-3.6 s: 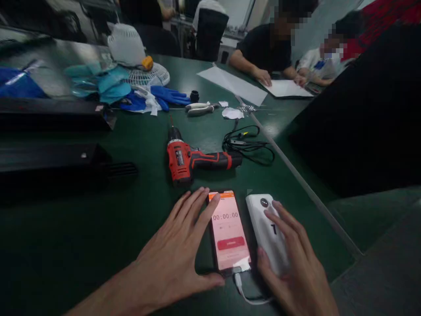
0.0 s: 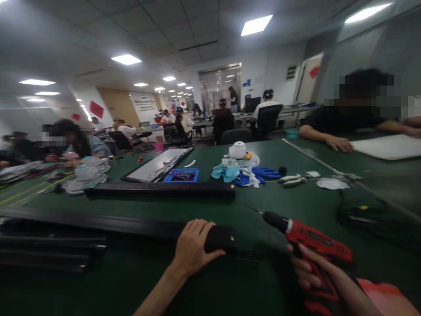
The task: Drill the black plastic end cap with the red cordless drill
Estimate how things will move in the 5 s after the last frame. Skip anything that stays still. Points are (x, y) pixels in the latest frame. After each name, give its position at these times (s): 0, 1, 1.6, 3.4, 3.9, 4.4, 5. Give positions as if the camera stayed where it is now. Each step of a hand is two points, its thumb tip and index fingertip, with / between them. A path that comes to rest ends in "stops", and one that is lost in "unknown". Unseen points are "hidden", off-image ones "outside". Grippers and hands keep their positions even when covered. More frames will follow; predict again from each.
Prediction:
red cordless drill: hidden (317, 249) (320, 259) (316, 259) (315, 256) (313, 250) (319, 249)
left hand: (226, 251)/(216, 225) (221, 244)/(215, 220) (223, 242)/(218, 219) unknown

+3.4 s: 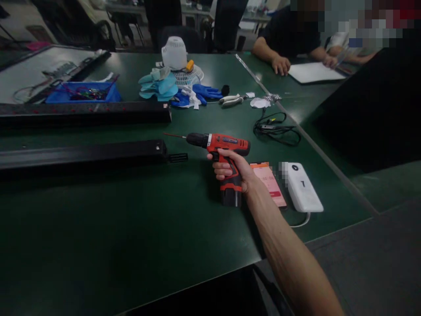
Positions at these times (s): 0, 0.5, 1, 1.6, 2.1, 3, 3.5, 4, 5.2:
red cordless drill: (226, 151) (227, 150) (227, 145) (231, 144) (233, 147) (231, 147) (234, 143) (232, 145) (230, 145)
right hand: (216, 151)/(208, 156) (218, 150)/(208, 156) (221, 147)/(213, 155) (221, 148)/(217, 159) (224, 153)/(220, 163) (222, 149)/(212, 161) (225, 145)/(217, 159) (222, 151)/(219, 161) (225, 149)/(218, 157)

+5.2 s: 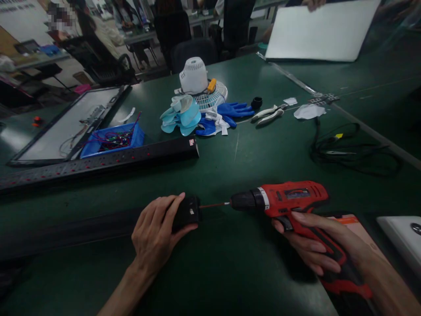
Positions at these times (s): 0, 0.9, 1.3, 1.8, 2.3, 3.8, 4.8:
left hand: (193, 219)/(182, 196) (194, 219)/(182, 195) (193, 218)/(182, 194) (194, 219)/(182, 194) (193, 218)/(182, 194) (194, 219)/(182, 194) (201, 221)/(199, 192)
right hand: (289, 212)/(281, 228) (291, 217)/(288, 231) (288, 215)/(287, 231) (288, 215)/(287, 232) (289, 215)/(287, 231) (291, 214)/(288, 233) (292, 213)/(286, 231)

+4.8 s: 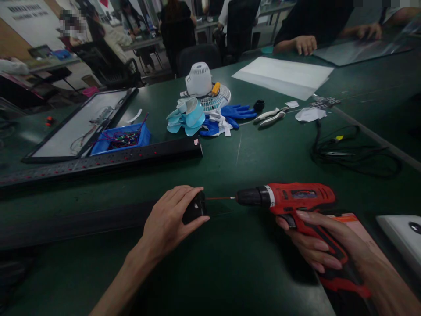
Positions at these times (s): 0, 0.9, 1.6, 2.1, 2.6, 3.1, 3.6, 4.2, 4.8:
red cordless drill: (303, 207) (309, 202) (298, 188) (298, 201) (300, 204) (301, 206) (301, 208) (302, 211) (302, 212)
right hand: (291, 209)/(285, 226) (297, 206)/(289, 223) (288, 196)/(291, 215) (288, 203)/(293, 226) (288, 206)/(292, 229) (292, 209)/(294, 231) (291, 211)/(291, 232) stops

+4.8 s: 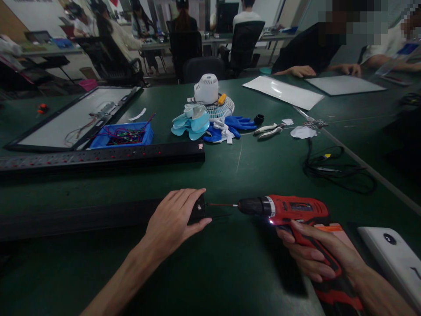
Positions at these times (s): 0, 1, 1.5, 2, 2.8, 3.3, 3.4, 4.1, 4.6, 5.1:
red cordless drill: (299, 219) (302, 219) (306, 219) (325, 223) (305, 223) (307, 230) stops
small dark screw: hidden hidden hidden hidden (202, 177) (195, 202) (199, 203) (201, 203) stops
left hand: (209, 218)/(204, 191) (209, 219)/(204, 190) (210, 218)/(207, 188) (223, 192)/(223, 188) (199, 181)/(201, 176) (193, 204)/(189, 199) (196, 204)/(193, 200) (198, 205)/(195, 201) stops
right hand: (290, 220)/(288, 240) (292, 220)/(292, 240) (295, 219)/(285, 233) (307, 218)/(299, 225) (290, 225)/(274, 225) (292, 240)/(285, 250) (294, 246)/(289, 264) (292, 244)/(295, 266) stops

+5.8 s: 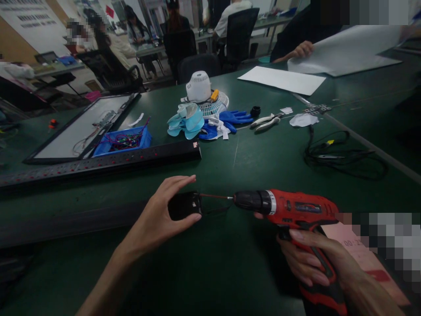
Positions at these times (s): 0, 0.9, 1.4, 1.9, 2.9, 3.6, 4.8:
red cordless drill: (304, 219) (301, 214) (300, 213) (297, 211) (287, 202) stops
left hand: (199, 213)/(197, 177) (202, 213)/(203, 191) stops
right hand: (288, 232)/(291, 253) (289, 225)/(312, 256) (289, 225)/(300, 249) (286, 224)/(308, 254) (281, 207)/(282, 222) (281, 207)/(285, 225) (281, 206)/(282, 220)

